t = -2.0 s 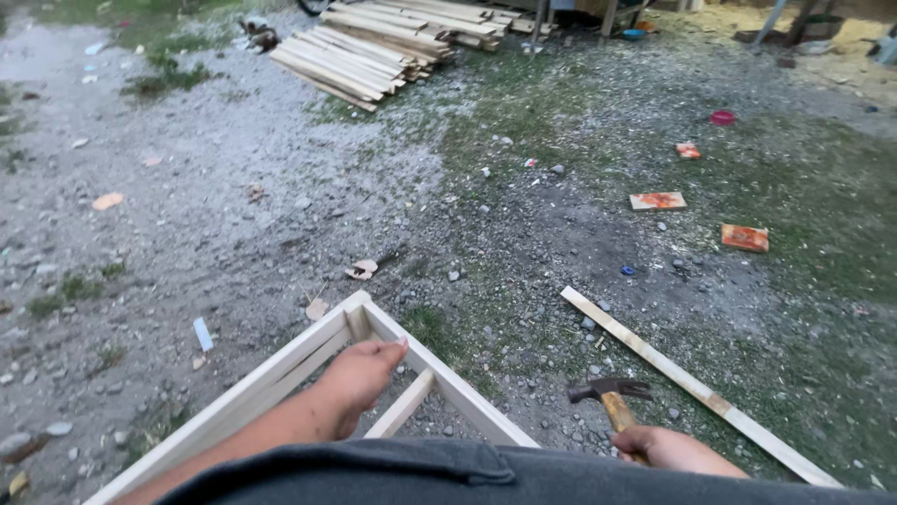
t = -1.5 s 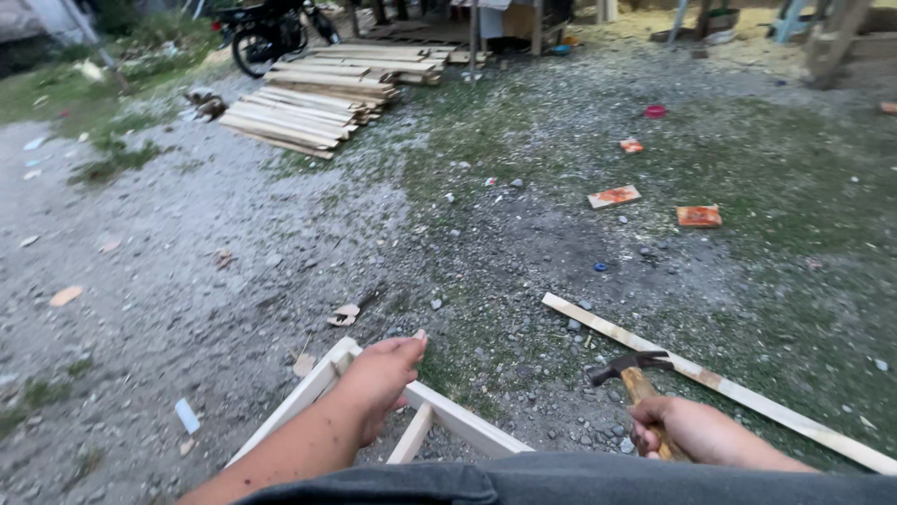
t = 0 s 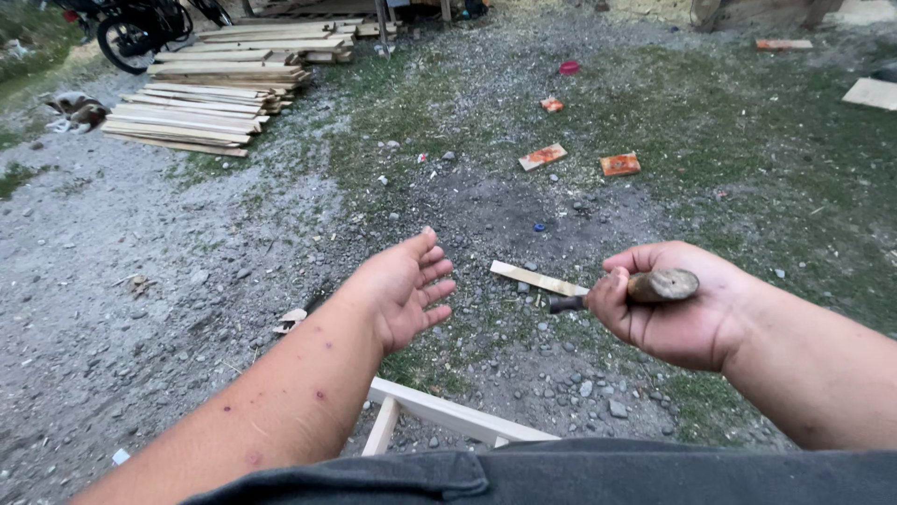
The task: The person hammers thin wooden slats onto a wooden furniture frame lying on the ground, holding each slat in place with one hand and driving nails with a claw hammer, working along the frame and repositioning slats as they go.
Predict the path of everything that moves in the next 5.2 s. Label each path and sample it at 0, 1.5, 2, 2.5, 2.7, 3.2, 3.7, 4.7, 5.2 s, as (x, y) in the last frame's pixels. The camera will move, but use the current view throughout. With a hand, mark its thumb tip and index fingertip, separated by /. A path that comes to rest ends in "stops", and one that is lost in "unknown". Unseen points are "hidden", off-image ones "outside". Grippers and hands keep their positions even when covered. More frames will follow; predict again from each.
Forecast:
claw hammer with wooden handle: (624, 292) (598, 439) outside outside outside outside outside outside outside
left hand: (429, 233)/(446, 254) (447, 281)/(465, 305) (509, 346)/(520, 377) (673, 447)/(682, 482) (755, 499)/outside outside outside (841, 417)/(825, 438) (775, 364)/(766, 390)
right hand: (612, 266)/(605, 282) (599, 399)/(592, 416) outside outside outside outside outside outside outside

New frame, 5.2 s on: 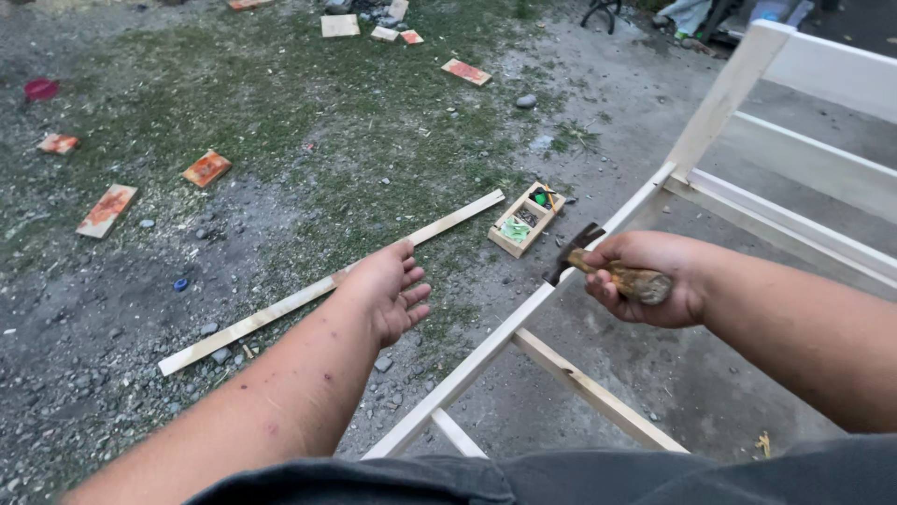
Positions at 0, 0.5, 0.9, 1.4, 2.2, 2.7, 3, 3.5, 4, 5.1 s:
claw hammer with wooden handle: (603, 269) (572, 239) (524, 231) (540, 239) (617, 237) (626, 222) (608, 184) (599, 221) (600, 217) (585, 213)
left hand: (407, 245)/(418, 263) (332, 261)/(345, 272) (290, 272)/(311, 280) (339, 245)/(357, 255) (430, 197)/(442, 212) (477, 177)/(439, 212) (492, 76)/(439, 124) (503, 157)/(517, 168) (520, 162)/(492, 157) (540, 206)/(480, 156)
right hand: (591, 258)/(587, 269) (558, 227)/(560, 241) (512, 225)/(513, 233) (528, 229)/(530, 240) (599, 226)/(608, 231) (617, 236)/(628, 239) (647, 241)/(602, 193) (665, 268)/(612, 204) (654, 259)/(606, 199) (637, 249)/(614, 208)

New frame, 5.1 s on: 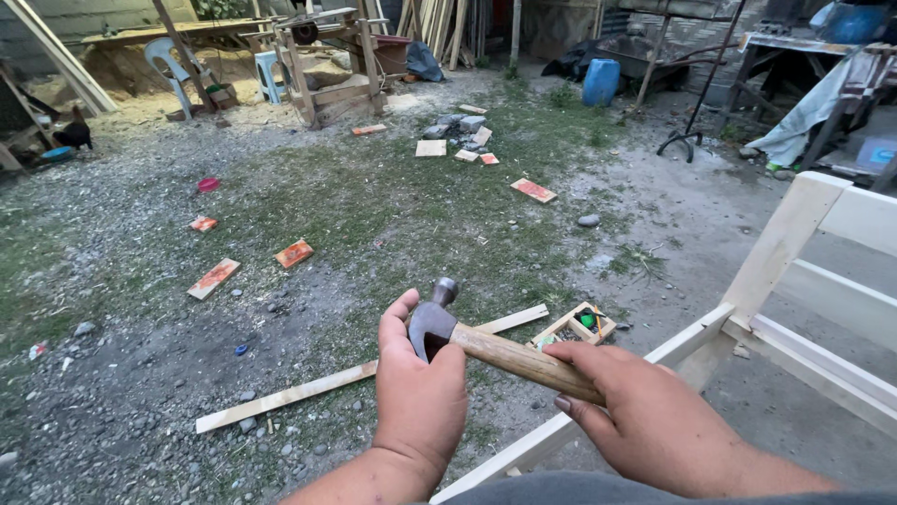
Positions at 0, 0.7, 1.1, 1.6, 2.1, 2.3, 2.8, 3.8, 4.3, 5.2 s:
left hand: (454, 345)/(417, 290) (453, 345)/(417, 297) (452, 347)/(419, 299) (453, 346)/(421, 298) (453, 346)/(421, 297) (457, 342)/(422, 295) (456, 348)/(425, 298) stops
right hand: (564, 404)/(553, 355) (563, 408)/(552, 356) (563, 409)/(553, 361) (567, 411)/(557, 360) (571, 412)/(557, 358) (572, 415)/(557, 358) stops

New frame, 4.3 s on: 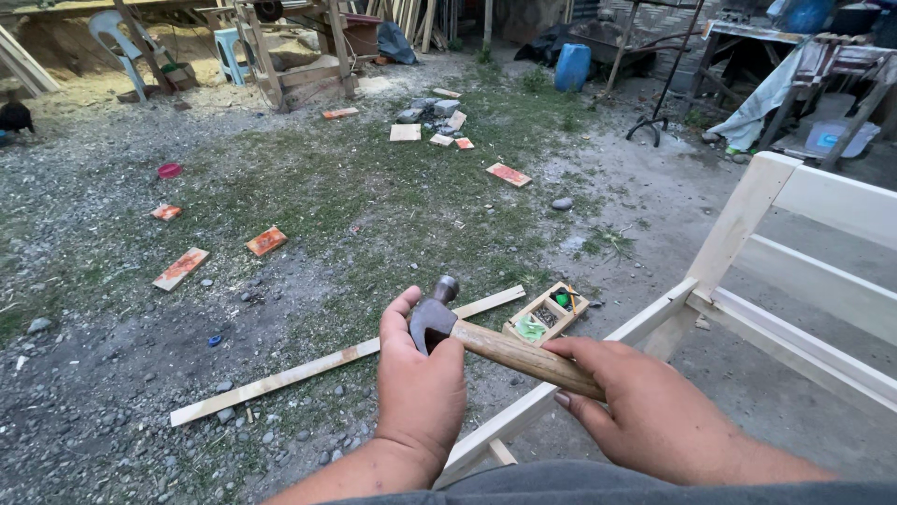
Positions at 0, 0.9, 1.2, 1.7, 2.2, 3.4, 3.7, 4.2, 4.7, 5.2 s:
claw hammer with wooden handle: (510, 352) (508, 352) (505, 349) (493, 289) (483, 280) (576, 328) (581, 340) (591, 328) (582, 331) (584, 350)
left hand: (451, 339)/(419, 294) (451, 337)/(418, 289) (448, 337)/(415, 289) (442, 302)/(403, 245) (441, 293)/(406, 242) (471, 322)/(439, 314) (475, 322)/(440, 313) (475, 306)/(444, 299) (469, 327)/(440, 323) (478, 342)/(451, 339)
right hand: (562, 400)/(553, 349) (561, 399)/(551, 346) (557, 395)/(545, 339) (543, 321)/(530, 284) (515, 309)/(523, 286) (599, 345)/(604, 350) (604, 355)/(608, 361) (612, 342)/(619, 356) (601, 345)/(607, 359) (602, 363)/(605, 377)

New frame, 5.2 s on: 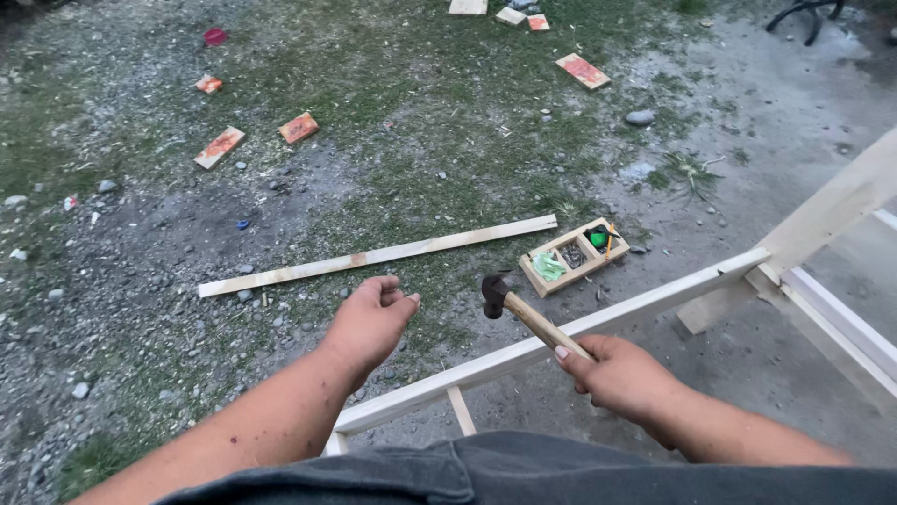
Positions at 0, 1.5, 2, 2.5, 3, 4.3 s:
claw hammer with wooden handle: (544, 328) (525, 330) (529, 311) (537, 287) (565, 271) (623, 304)
left hand: (415, 300)/(396, 284) (441, 290)/(436, 275) (459, 274)/(458, 260) (475, 255)/(478, 248) (491, 241)/(480, 228) (465, 304)/(437, 298)
right hand: (557, 352)/(561, 363) (533, 351)/(541, 372) (538, 336)/(546, 354) (547, 308)/(563, 326) (577, 295)/(589, 315) (645, 323)/(648, 341)

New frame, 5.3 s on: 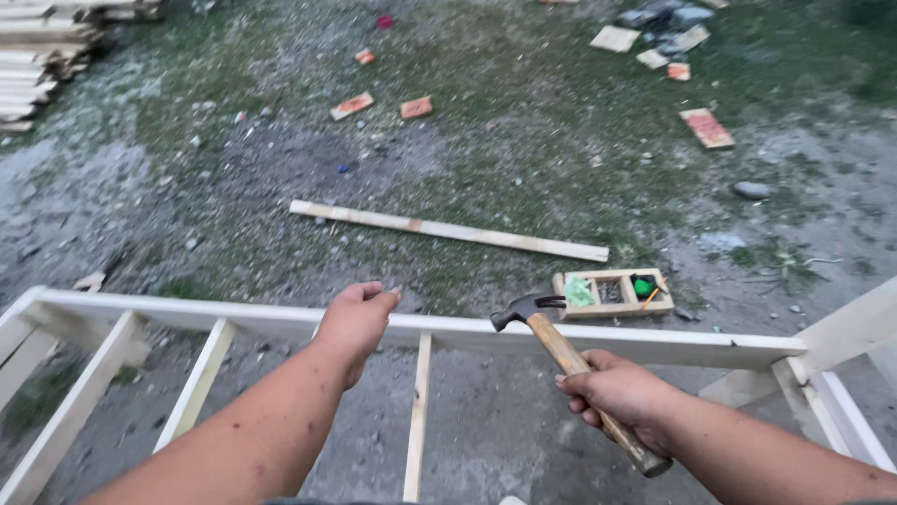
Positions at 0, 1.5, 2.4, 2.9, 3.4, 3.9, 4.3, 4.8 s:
claw hammer with wooden handle: (572, 365) (486, 383) (462, 380) (462, 384) (461, 383) (458, 383) (460, 384) (486, 355)
left hand: (397, 292)/(383, 288) (421, 378)/(392, 368) (411, 378)/(401, 371) (411, 376)/(404, 368) (409, 376)/(402, 369) (408, 374)/(399, 367) (407, 377)/(400, 367) (417, 378)/(406, 369)
right hand: (561, 384)/(565, 385) (481, 384)/(492, 398) (457, 378)/(467, 394) (458, 382)/(466, 398) (459, 381)/(466, 396) (455, 380)/(463, 394) (458, 383)/(466, 396) (509, 351)/(508, 349)

